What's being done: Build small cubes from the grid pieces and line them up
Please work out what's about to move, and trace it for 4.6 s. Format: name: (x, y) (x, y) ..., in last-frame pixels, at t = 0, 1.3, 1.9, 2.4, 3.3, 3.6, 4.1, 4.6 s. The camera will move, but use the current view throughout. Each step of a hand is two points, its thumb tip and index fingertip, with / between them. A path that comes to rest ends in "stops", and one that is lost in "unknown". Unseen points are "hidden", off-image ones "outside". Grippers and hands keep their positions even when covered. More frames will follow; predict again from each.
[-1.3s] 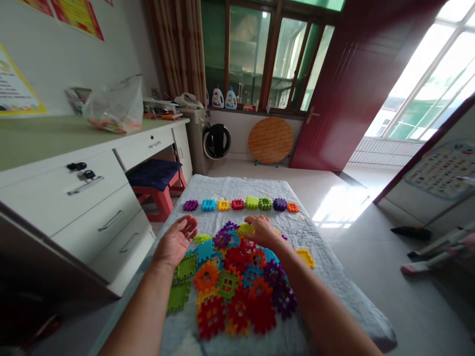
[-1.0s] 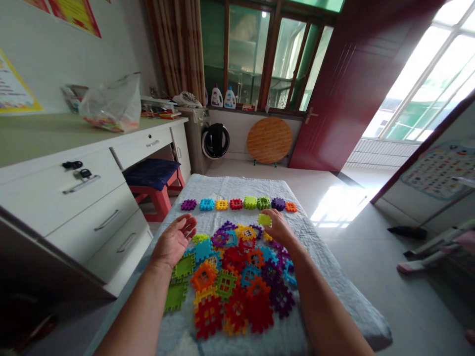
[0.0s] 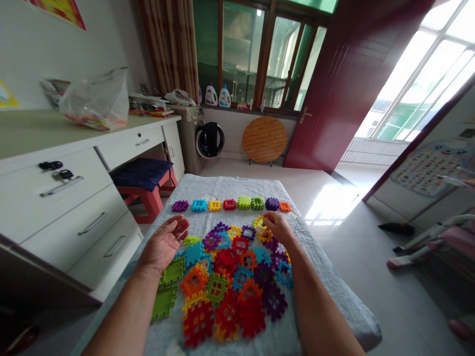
yellow window tile: (264, 233) (264, 233) (266, 234) (266, 234) (259, 223) (259, 223) (254, 217) (214, 202)
right hand: (265, 220)/(262, 219) (268, 226)/(265, 226) (266, 242)/(262, 228) (265, 242)/(264, 230) (258, 231)/(260, 218) (257, 231)/(260, 220) (254, 225)/(256, 212) (213, 212)/(216, 198)

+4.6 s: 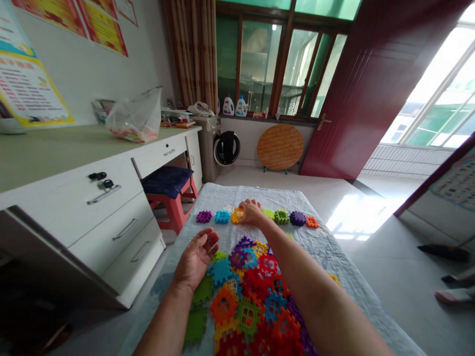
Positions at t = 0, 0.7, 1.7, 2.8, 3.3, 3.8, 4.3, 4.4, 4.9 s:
purple grid tile: hidden hidden hidden hidden hidden (301, 265) (301, 265) (300, 258) (297, 252)
right hand: (237, 224)/(239, 210) (234, 227)/(232, 206) (263, 254)/(258, 239) (285, 248)/(274, 238) (285, 248)/(274, 248) (289, 237)/(286, 228) (295, 254)/(290, 248) (295, 262)/(291, 251) (297, 253)/(294, 244)

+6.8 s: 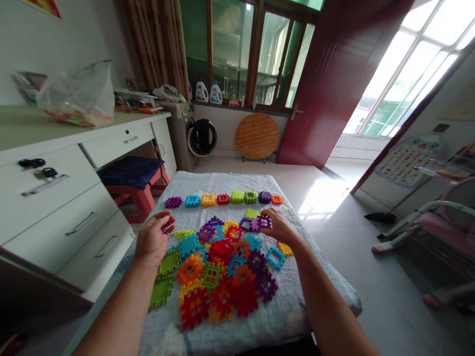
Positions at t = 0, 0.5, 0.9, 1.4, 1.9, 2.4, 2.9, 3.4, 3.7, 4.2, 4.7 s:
purple grid tile: (255, 225) (255, 222) (220, 230) (221, 233) (229, 232) (223, 233) (226, 232) (179, 200) (168, 196) (175, 198) (176, 200)
purple grid tile: (264, 222) (256, 221) (222, 229) (223, 233) (229, 232) (224, 233) (227, 232) (179, 200) (167, 196) (175, 199) (176, 199)
left hand: (170, 217)/(169, 213) (176, 216)/(174, 213) (185, 219)/(185, 215) (219, 240)/(223, 225) (228, 238)/(230, 228) (219, 242)/(226, 230) (224, 240)/(225, 230) (183, 210)/(184, 198) (162, 205)/(168, 193) (167, 209)/(180, 198) (169, 209)/(181, 193)
right hand: (264, 229)/(260, 217) (255, 229)/(253, 216) (220, 242)/(218, 221) (251, 223)/(250, 215) (258, 220)/(254, 217) stops

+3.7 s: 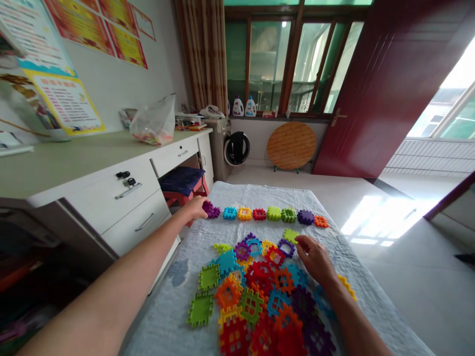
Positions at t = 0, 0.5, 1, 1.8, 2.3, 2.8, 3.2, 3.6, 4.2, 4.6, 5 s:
solid light blue tile: (227, 262) (227, 262) (227, 262) (230, 257) (243, 241) (241, 244) (241, 243) (244, 246) (254, 251) (253, 251) (249, 252)
light blue window tile: (255, 247) (255, 247) (255, 247) (255, 247) (255, 247) (256, 247) (270, 244) (278, 246) (255, 250) (253, 250) (249, 252)
left hand: (205, 215)/(210, 204) (208, 219)/(219, 209) (210, 220)/(219, 204) (223, 267)/(235, 248) (238, 252)/(245, 233) (234, 253)/(242, 235) (234, 251)/(240, 235) (238, 255)/(245, 238) (251, 260)/(248, 236) (248, 252)/(247, 237) (244, 251)/(243, 237)
right hand: (298, 245)/(294, 242) (298, 245)/(294, 242) (298, 245)/(294, 243) (298, 246)/(294, 244) (289, 252)/(283, 247) (260, 257)/(250, 244) (275, 240)/(269, 239) (277, 257)/(273, 237) (249, 266)/(246, 242) (251, 264)/(246, 241) (247, 265)/(243, 243)

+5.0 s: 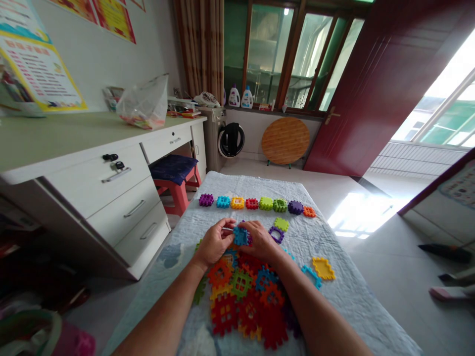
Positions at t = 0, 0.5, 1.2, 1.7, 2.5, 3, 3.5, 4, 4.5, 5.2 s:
solid light blue tile: (241, 236) (241, 235) (234, 212) (221, 199) (222, 200) (225, 200) (229, 201) (228, 201) (227, 200) (223, 202)
light blue window tile: (241, 236) (241, 235) (233, 212) (221, 199) (222, 200) (225, 200) (229, 201) (228, 201) (227, 200) (223, 202)
left hand: (237, 235)/(236, 222) (239, 236)/(236, 223) (215, 222)/(214, 213) (208, 219)/(209, 213) (209, 221)/(211, 215) (218, 212)/(225, 194) (221, 211)/(230, 201) (220, 209)/(228, 202) (221, 207)/(232, 190) (209, 253)/(213, 239)
right hand: (239, 248)/(236, 229) (237, 247)/(237, 229) (234, 221)/(235, 206) (221, 205)/(225, 196) (278, 233)/(276, 224) (285, 232)/(283, 228) stops

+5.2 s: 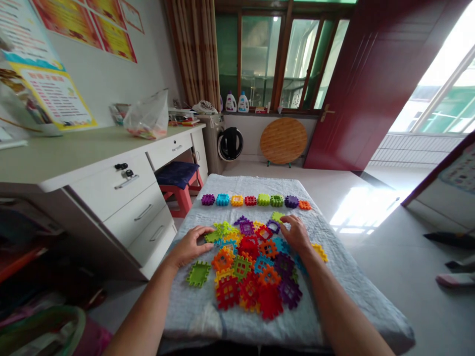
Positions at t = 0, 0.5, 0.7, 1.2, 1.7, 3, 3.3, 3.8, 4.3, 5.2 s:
green square tile: (212, 236) (212, 235) (215, 230) (209, 241) (209, 243) (213, 242) (213, 242) (213, 242) (212, 242) (222, 231)
green square tile: (198, 274) (198, 274) (198, 274) (198, 274) (198, 274) (198, 274) (202, 276) (212, 237) (212, 240) (222, 230)
left hand: (212, 244)/(216, 232) (210, 241)/(211, 235) (207, 233)/(209, 231) (206, 234)/(209, 230) (208, 237)/(210, 234) (204, 250)/(204, 242) (200, 290)/(207, 268) (210, 234)/(217, 229) (214, 253)/(218, 232) (225, 241)/(227, 220)

